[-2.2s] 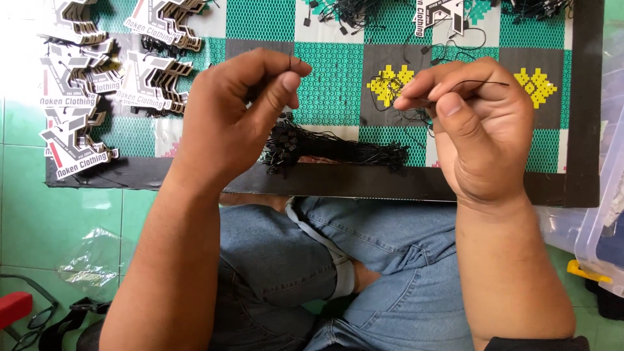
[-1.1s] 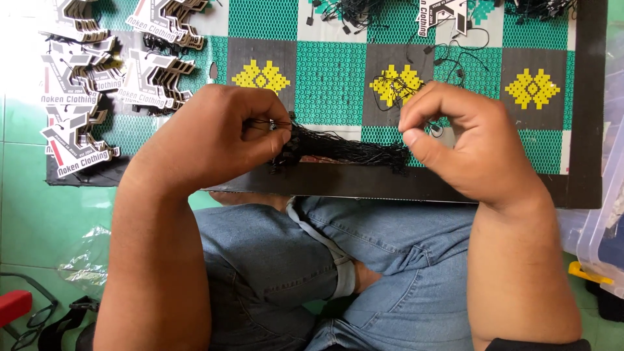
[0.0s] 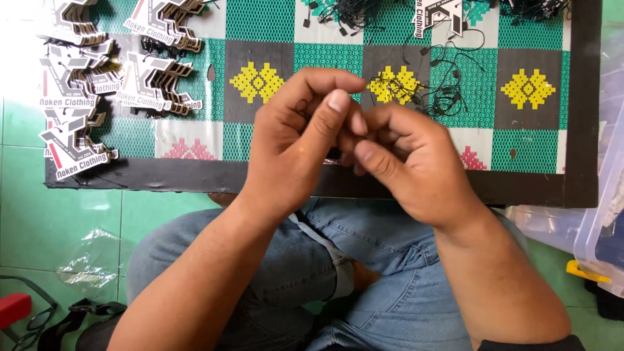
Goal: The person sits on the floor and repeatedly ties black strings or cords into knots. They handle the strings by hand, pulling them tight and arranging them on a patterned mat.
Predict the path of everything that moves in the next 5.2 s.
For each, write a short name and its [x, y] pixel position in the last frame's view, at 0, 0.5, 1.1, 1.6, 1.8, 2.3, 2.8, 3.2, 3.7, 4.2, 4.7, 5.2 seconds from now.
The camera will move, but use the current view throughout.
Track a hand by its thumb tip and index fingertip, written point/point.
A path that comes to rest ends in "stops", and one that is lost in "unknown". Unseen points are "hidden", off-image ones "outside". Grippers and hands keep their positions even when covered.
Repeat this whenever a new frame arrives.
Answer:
black tag string: [357, 135] [385, 110] [344, 144] hidden hidden hidden hidden hidden hidden hidden hidden hidden
black tag string: hidden hidden hidden hidden hidden [395, 96] [417, 85] [383, 125] [373, 126] [351, 138] [342, 141] hidden
left hand: [343, 97]/[359, 89] [336, 113]/[344, 91] [288, 141]/[282, 120] [301, 126]/[295, 109] [314, 122]/[308, 109] [350, 126]/[342, 114] [377, 136]/[373, 97] [390, 139]/[382, 122] [364, 136]/[355, 139] [330, 143]/[323, 140] [267, 134]/[270, 138] [265, 132]/[265, 120]
right hand: [356, 148]/[354, 136] [429, 100]/[417, 110] [403, 159]/[392, 140] [412, 105]/[409, 76] [411, 82]/[414, 85] [398, 96]/[400, 91] [430, 81]/[430, 79] [391, 119]/[389, 119] [386, 123]/[391, 122] [377, 139]/[366, 105] [397, 136]/[391, 133] [421, 105]/[415, 97]

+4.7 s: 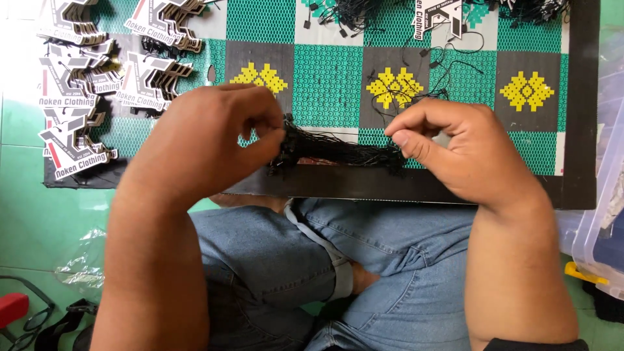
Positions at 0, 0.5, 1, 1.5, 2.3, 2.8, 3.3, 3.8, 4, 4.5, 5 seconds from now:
black tag string: hidden hidden [400, 101] [447, 78] [400, 109] [368, 114] [356, 130] [340, 140] [339, 145] hidden hidden
left hand: [267, 132]/[269, 136] [265, 131]/[265, 119] [290, 135]/[288, 124] [308, 132]/[307, 122] [374, 145]/[366, 116] [355, 127]/[352, 126] [338, 116]/[329, 117] [280, 134]/[273, 141] [283, 143]/[278, 136] [290, 127]/[287, 130] [305, 129]/[300, 136]
right hand: [396, 135]/[390, 133] [421, 105]/[414, 97] [406, 102]/[410, 105] [489, 45]/[488, 56] [422, 101]/[440, 98] [381, 114]/[381, 110] [372, 135]/[378, 140] [394, 151]/[402, 156] [390, 166]/[390, 157] [406, 105]/[409, 83] [439, 66]/[439, 69]

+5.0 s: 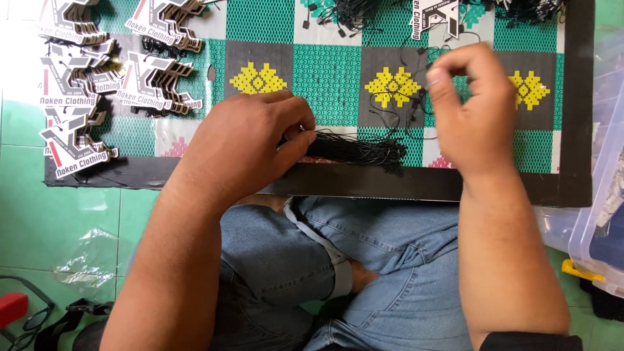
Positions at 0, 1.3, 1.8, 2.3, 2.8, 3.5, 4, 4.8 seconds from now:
black tag string: [421, 93] [367, 114] [362, 131] [362, 120] [360, 115] [364, 109] [364, 136] [371, 141]
left hand: [305, 130]/[300, 137] [353, 131]/[346, 130] [362, 139]/[364, 131] [354, 124]/[356, 117] [344, 119]/[330, 121] [338, 116]/[325, 121] [361, 146]/[356, 138] [360, 147]/[364, 137]
right hand: [436, 68]/[436, 71] [383, 112]/[380, 77] [358, 142]/[352, 105] [368, 132]/[366, 134] [382, 122]/[382, 120] [402, 105]/[402, 103] [378, 133]/[358, 116] [360, 151]/[364, 146]

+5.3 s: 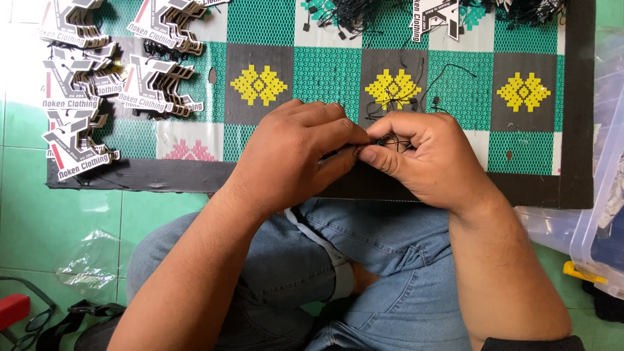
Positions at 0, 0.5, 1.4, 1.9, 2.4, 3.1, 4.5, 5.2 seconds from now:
black tag string: [371, 143] [364, 138] [362, 132] [362, 131] [362, 119] [361, 100] [348, 141] [350, 137]
left hand: [362, 148]/[364, 139] [360, 143]/[356, 135] [355, 136]/[351, 131] [352, 132]/[348, 130] [337, 117]/[332, 118] [301, 105]/[297, 106] [276, 136]/[277, 141] [266, 133]/[269, 138]
right hand: [360, 153]/[364, 147] [371, 141]/[375, 150] [370, 139]/[376, 148] [372, 137]/[376, 146] [386, 124]/[391, 132] [431, 96]/[418, 107] [416, 155]/[423, 170] [433, 141]/[439, 161]

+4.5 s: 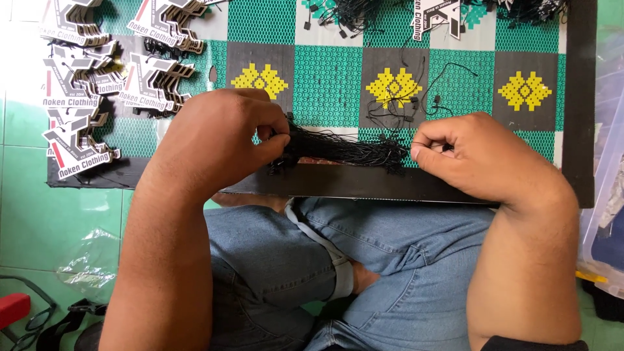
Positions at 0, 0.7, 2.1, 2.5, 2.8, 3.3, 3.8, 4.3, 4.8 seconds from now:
black tag string: hidden hidden hidden hidden hidden [445, 102] [438, 104] [393, 121] [413, 122]
left hand: [277, 135]/[278, 140] [266, 132]/[270, 137] [268, 133]/[267, 113] [291, 128]/[288, 120] [301, 125]/[299, 118] [325, 129]/[322, 120] [332, 133]/[328, 124] [381, 139]/[382, 128] [377, 134]/[374, 130]
right hand: [417, 154]/[424, 169] [434, 140]/[440, 160] [478, 91]/[472, 87] [444, 112]/[445, 111] [459, 93]/[462, 83] [454, 76]/[462, 79] [443, 86]/[448, 89] [405, 112]/[412, 108] [452, 110]/[460, 107]

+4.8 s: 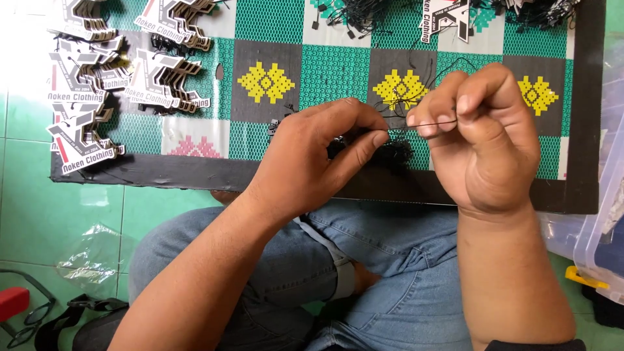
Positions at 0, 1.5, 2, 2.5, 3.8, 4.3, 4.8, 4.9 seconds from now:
black tag string: [419, 126] [376, 117] [369, 124] [344, 138] hidden hidden hidden hidden
loose tangle of black strings: [406, 97] [406, 97] [406, 97] [406, 97] [410, 101] [441, 97] [445, 91] [447, 93]
left hand: [383, 137]/[380, 133] [315, 96]/[310, 105] [294, 120]/[292, 125] [270, 126]/[267, 134] [288, 102]/[279, 108] [288, 105]/[283, 108] stops
right hand: [458, 115]/[467, 111] [449, 141]/[440, 136] [453, 122]/[446, 120] [413, 146]/[406, 149] [437, 121]/[401, 121] [469, 96]/[451, 75] [466, 106]/[427, 88] [478, 106]/[442, 84]

